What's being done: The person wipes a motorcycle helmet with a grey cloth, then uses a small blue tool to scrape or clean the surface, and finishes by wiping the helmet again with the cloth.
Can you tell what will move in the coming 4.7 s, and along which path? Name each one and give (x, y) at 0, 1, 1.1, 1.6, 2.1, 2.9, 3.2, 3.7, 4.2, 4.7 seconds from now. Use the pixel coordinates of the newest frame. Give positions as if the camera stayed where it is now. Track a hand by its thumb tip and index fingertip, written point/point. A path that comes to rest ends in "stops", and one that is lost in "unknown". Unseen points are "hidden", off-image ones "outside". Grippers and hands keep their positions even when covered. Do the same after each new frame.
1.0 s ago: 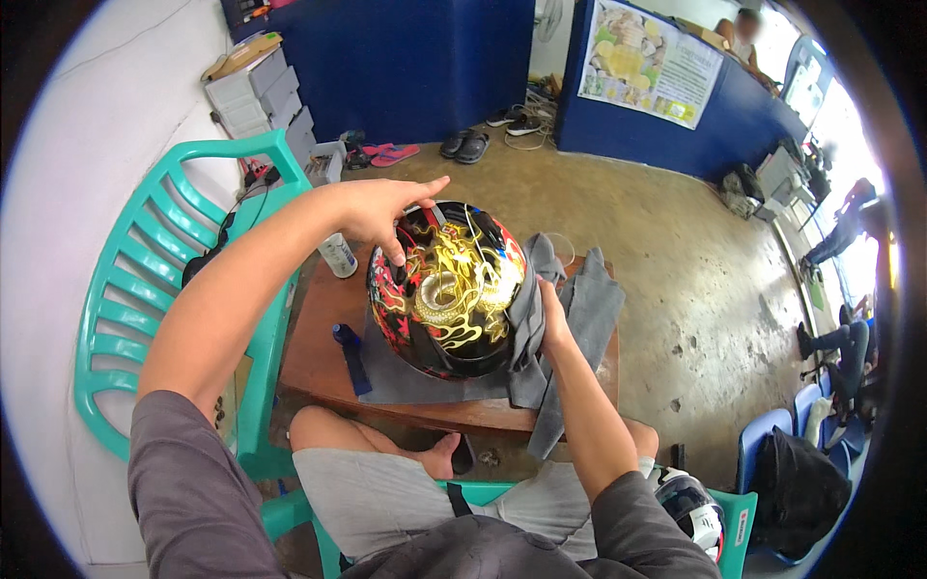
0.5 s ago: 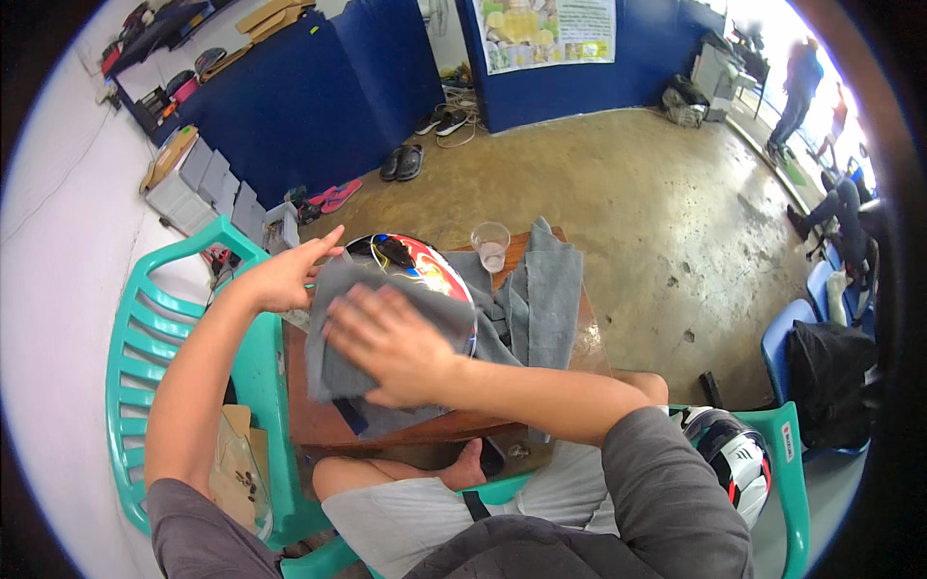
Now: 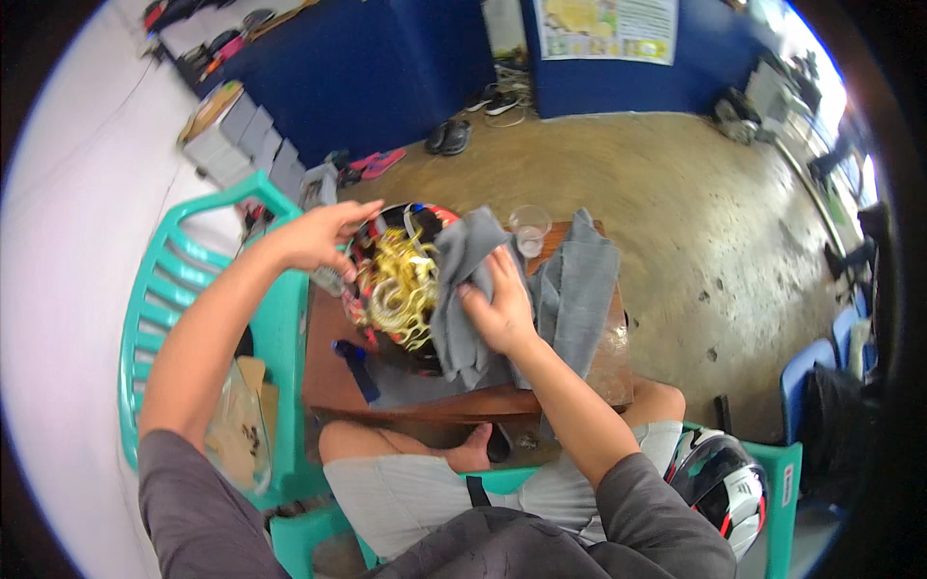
grey wiping cloth: (469, 289) (374, 288) (381, 306) (489, 276) (422, 311) (473, 255) (549, 323) stops
left hand: (352, 282)/(385, 200) (369, 278)/(401, 192) (362, 278)/(396, 193) (352, 281)/(381, 195) (348, 283)/(382, 201) (352, 275)/(383, 196) (356, 267)/(355, 184) (446, 391)/(434, 408) (448, 390)/(431, 399) (431, 411)/(427, 421)
right hand: (459, 292)/(477, 245) (411, 353)/(388, 326) (400, 345)/(377, 324) (495, 253)/(481, 249) (398, 374)/(363, 327) (484, 246)/(478, 236) (575, 333)/(573, 307) (602, 317)/(625, 314) (592, 308)/(610, 302) (583, 336)/(601, 329)

